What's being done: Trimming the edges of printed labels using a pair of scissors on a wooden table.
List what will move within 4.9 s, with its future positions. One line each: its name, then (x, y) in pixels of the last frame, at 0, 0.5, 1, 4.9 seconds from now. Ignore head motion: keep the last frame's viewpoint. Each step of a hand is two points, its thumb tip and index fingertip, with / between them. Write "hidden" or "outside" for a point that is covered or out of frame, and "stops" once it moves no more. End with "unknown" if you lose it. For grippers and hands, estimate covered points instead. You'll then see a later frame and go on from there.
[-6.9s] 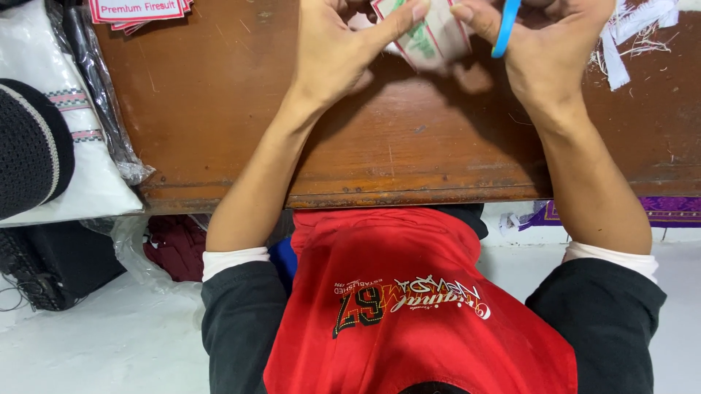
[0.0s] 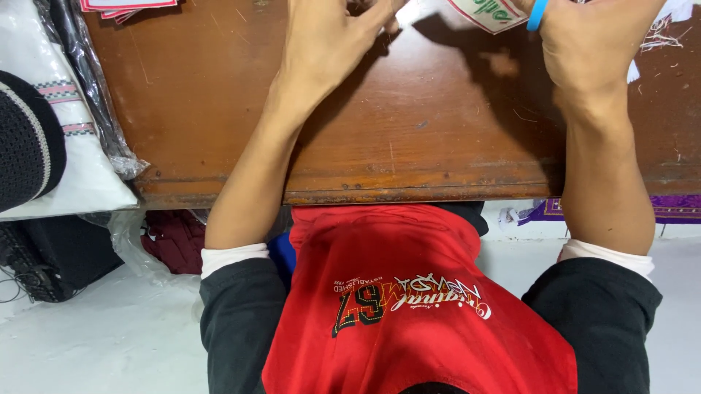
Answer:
blue-handled scissors: hidden hidden (524, 22) (447, 44)
white label with green lettering and red border: (487, 9) (472, 19) (458, 29) hidden

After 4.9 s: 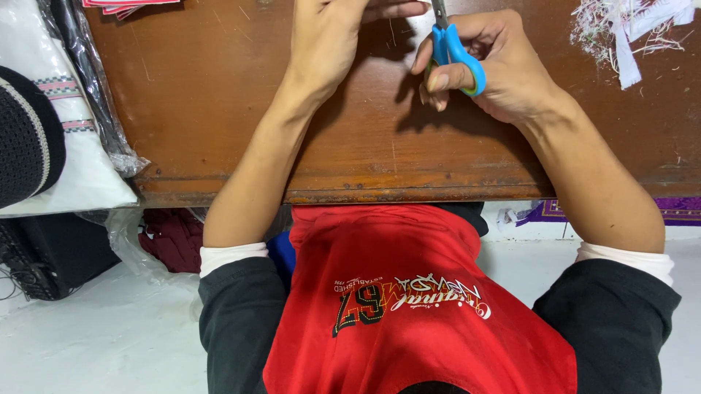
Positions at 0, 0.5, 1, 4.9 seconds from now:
left hand: outside outside outside/(404, 4) unknown
right hand: (428, 84)/(418, 69) (435, 83)/(423, 69) (431, 89)/(436, 76) (439, 76)/(434, 79)

